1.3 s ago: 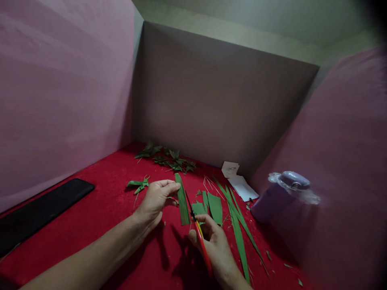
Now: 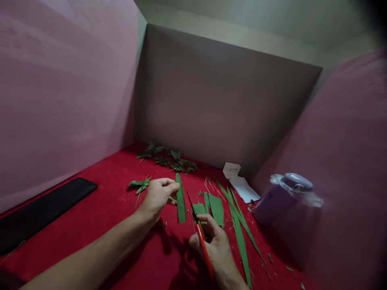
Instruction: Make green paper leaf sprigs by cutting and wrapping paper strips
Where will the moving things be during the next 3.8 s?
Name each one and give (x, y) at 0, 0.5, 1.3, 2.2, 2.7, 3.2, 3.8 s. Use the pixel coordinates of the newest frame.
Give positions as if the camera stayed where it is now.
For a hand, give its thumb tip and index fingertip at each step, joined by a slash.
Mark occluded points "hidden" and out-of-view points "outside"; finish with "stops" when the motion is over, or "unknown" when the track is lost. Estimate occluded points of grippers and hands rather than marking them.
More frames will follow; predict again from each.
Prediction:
short green leaf strip: (180, 198) (178, 194) (188, 210) (190, 211) (190, 211) (190, 212) (191, 214)
left hand: (182, 185)/(179, 190) (181, 184)/(179, 190) (188, 195)/(186, 200) (189, 196)/(188, 201) (190, 198)/(188, 204) stops

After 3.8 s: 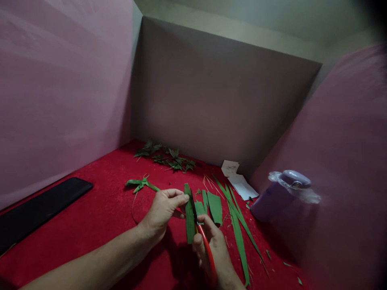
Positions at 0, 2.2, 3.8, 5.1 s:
short green leaf strip: (189, 213) (182, 206) (191, 222) (192, 215)
left hand: (191, 197)/(188, 202) (187, 191)/(183, 197) (196, 204)/(189, 209) (199, 209)/(193, 211)

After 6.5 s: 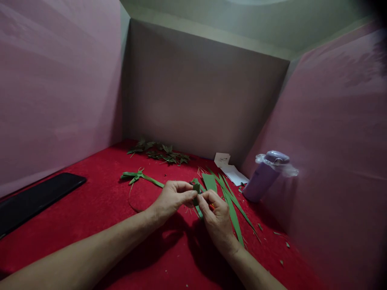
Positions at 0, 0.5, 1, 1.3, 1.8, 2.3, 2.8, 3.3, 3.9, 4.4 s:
red and yellow scissors: (211, 207) (211, 207) (211, 207) (211, 207) (211, 207) (208, 204) (206, 201) (204, 199) (202, 196) (196, 204)
short green leaf strip: (196, 192) (194, 190) (196, 190) (196, 189) (197, 190) (197, 193) (197, 199) (183, 194) (181, 187) (181, 186)
left hand: (201, 194)/(199, 197) (195, 186)/(194, 191) (196, 188)/(194, 190) (195, 188)/(194, 190) (200, 195)/(200, 179) (198, 195)/(199, 197) (199, 201)/(199, 201) (192, 186)/(191, 188) (186, 182)/(184, 180) (183, 180)/(183, 176)
right hand: (200, 196)/(199, 207) (205, 192)/(199, 195) (198, 193)/(200, 201) (199, 193)/(201, 199) (206, 196)/(206, 201) (199, 197)/(200, 198) (200, 199)/(201, 206) (212, 201)/(209, 201) (198, 197)/(201, 184) (192, 208)/(195, 197)

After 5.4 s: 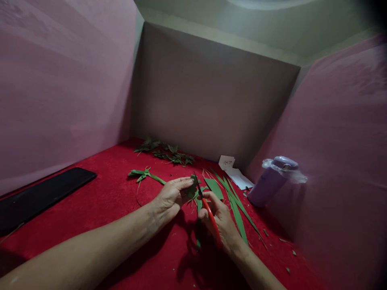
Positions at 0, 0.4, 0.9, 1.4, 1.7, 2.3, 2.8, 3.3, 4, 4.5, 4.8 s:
red and yellow scissors: (205, 205) (205, 205) (204, 205) (204, 204) (204, 207) (204, 206) (204, 205) (210, 203) (212, 200) (233, 212) (233, 212)
left hand: (193, 183)/(192, 179) (193, 183)/(192, 179) (194, 183)/(193, 180) (193, 184)/(191, 180) (192, 182)/(191, 178) (193, 183)/(192, 179) (193, 183)/(193, 180) (192, 183)/(193, 180) (196, 184)/(195, 181) (192, 183)/(198, 188) (192, 179)/(203, 191)
right hand: (198, 207)/(199, 201) (198, 207)/(199, 201) (196, 206)/(199, 203) (198, 207)/(197, 202) (203, 209)/(196, 202) (197, 207)/(198, 203) (195, 207)/(198, 203) (203, 200)/(204, 202) (211, 199)/(209, 196) (204, 198)/(204, 190) (205, 199)/(205, 188)

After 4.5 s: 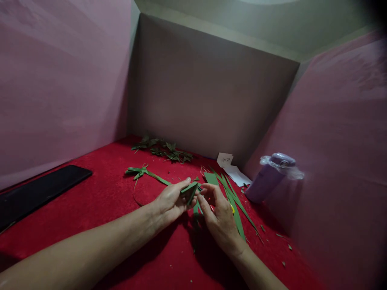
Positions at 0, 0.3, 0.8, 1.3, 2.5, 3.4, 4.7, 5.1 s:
short green leaf strip: (190, 190) (191, 193) (195, 194) (204, 196) (197, 198) (197, 194) (192, 200) (193, 199)
left hand: (190, 181)/(196, 186) (190, 176)/(201, 188) (200, 175)/(209, 200) (203, 198)/(201, 197) (201, 198)/(199, 198) (191, 194)/(193, 196) (182, 198)/(185, 203) (183, 199)/(187, 203)
right hand: (201, 195)/(202, 187) (202, 196)/(202, 185) (203, 196)/(200, 192) (208, 191)/(205, 193) (209, 187)/(211, 194) (204, 194)/(206, 197) (203, 203)/(200, 206) (203, 203)/(201, 206)

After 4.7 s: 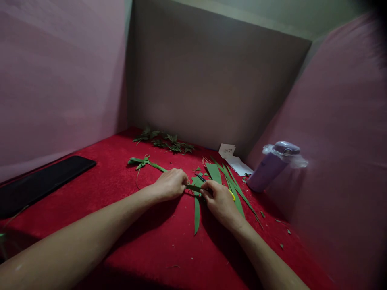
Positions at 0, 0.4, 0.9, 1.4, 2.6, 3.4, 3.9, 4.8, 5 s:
short green leaf strip: (193, 188) (194, 187) (195, 186) (198, 183) (190, 181) (203, 167) (197, 170) (193, 174) (192, 175)
green leaf sprig with long stem: (143, 162) (143, 162) (143, 162) (143, 162) hidden (195, 175) (200, 181) stops
left hand: (183, 186)/(186, 191) (184, 187)/(188, 191) (191, 185)/(190, 190) (196, 175)/(191, 183) unknown
right hand: (203, 191)/(201, 193) (203, 190)/(202, 194) (201, 189)/(200, 191) (203, 186)/(203, 191) (202, 187)/(203, 193) (212, 174)/(212, 181) (209, 177)/(211, 184) (208, 179)/(210, 186) (207, 179)/(210, 187)

